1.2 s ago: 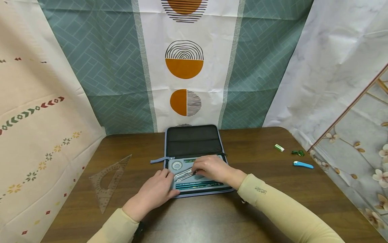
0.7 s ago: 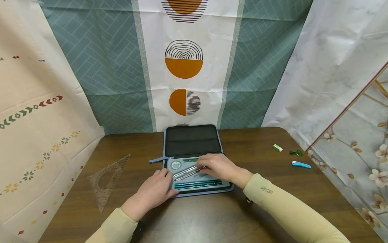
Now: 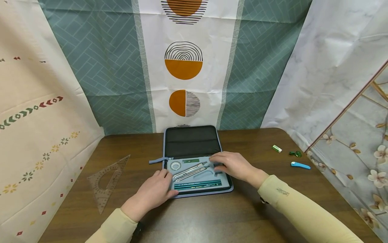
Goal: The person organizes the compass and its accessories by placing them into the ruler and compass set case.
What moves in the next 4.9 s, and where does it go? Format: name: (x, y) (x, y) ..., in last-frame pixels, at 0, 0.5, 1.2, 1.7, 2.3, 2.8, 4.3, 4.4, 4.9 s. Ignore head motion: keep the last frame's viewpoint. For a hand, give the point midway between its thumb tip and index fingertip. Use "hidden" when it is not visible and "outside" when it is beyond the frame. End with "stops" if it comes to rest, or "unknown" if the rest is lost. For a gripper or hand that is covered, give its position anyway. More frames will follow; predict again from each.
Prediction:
small blue mechanical pencil: (301, 165) (301, 165) (301, 165) (301, 165) (301, 165) (301, 165) (294, 165) (293, 165) (288, 161)
right hand: (211, 166) (225, 162) (252, 159) (272, 162) (290, 166) (293, 169) (292, 164) (292, 164) (286, 163)

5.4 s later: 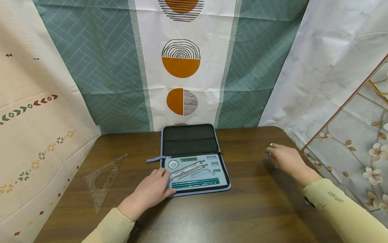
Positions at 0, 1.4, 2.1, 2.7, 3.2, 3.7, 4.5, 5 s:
small blue mechanical pencil: (270, 155) (233, 156) (207, 165) (200, 171) (198, 173) stops
right hand: (267, 156) (235, 154) (211, 163) (204, 169) (202, 171) (203, 174) stops

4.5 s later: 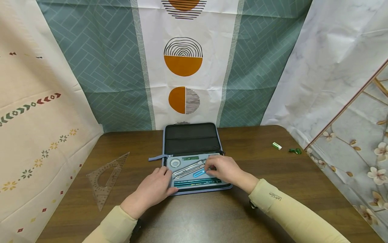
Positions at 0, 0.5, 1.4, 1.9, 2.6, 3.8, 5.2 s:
right hand: (205, 173) (205, 174) (207, 171) (215, 163) (236, 154) (264, 146) (274, 150)

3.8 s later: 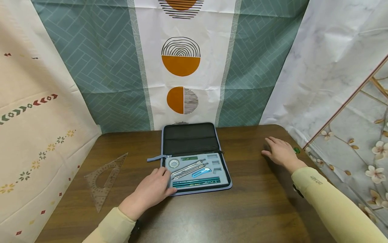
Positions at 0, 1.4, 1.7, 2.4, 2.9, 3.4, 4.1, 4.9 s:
white and green eraser: hidden (273, 145) (273, 146) (273, 147) (270, 148) (257, 147) (239, 148) (223, 152)
right hand: (263, 146) (272, 149) (273, 150) (274, 151) (270, 150) (256, 149) (239, 150) (223, 154)

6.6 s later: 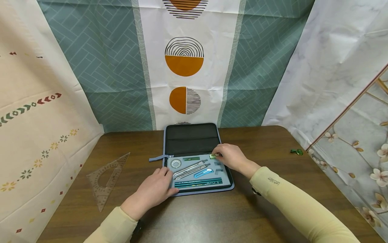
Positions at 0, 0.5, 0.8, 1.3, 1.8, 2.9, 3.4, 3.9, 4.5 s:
right hand: (213, 157) (213, 158) (213, 158) (214, 159) (214, 160) (229, 153) (250, 148) (272, 148) (289, 149)

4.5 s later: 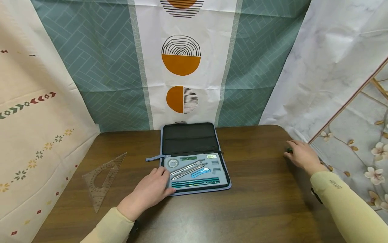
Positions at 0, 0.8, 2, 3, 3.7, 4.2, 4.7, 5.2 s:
small green plastic compass accessory: hidden (295, 151) (294, 152) (289, 151) (275, 149) (260, 147) (249, 145) (242, 146)
right hand: (285, 148) (293, 151) (291, 156) (286, 156) (271, 151) (255, 147) (245, 145) (237, 147)

